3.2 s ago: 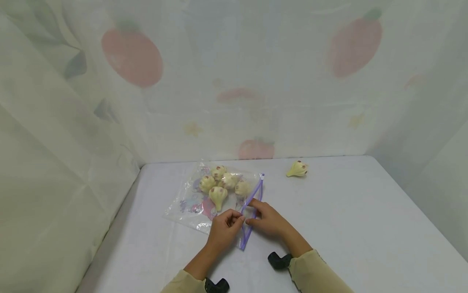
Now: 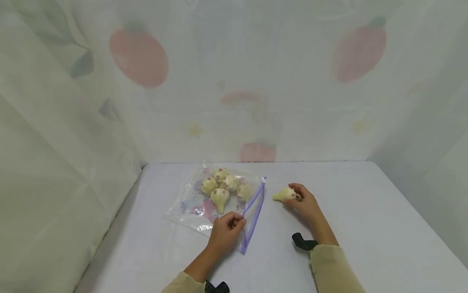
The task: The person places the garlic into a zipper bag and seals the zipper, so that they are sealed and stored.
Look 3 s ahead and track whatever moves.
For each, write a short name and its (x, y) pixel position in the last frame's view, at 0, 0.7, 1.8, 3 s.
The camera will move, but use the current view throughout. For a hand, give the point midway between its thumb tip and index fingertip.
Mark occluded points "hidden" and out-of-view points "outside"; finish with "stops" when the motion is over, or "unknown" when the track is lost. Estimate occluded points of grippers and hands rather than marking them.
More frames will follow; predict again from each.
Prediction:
garlic bulb: (287, 195) (283, 194) (262, 204) (242, 205)
right hand: (282, 193) (282, 187) (261, 207) (243, 213)

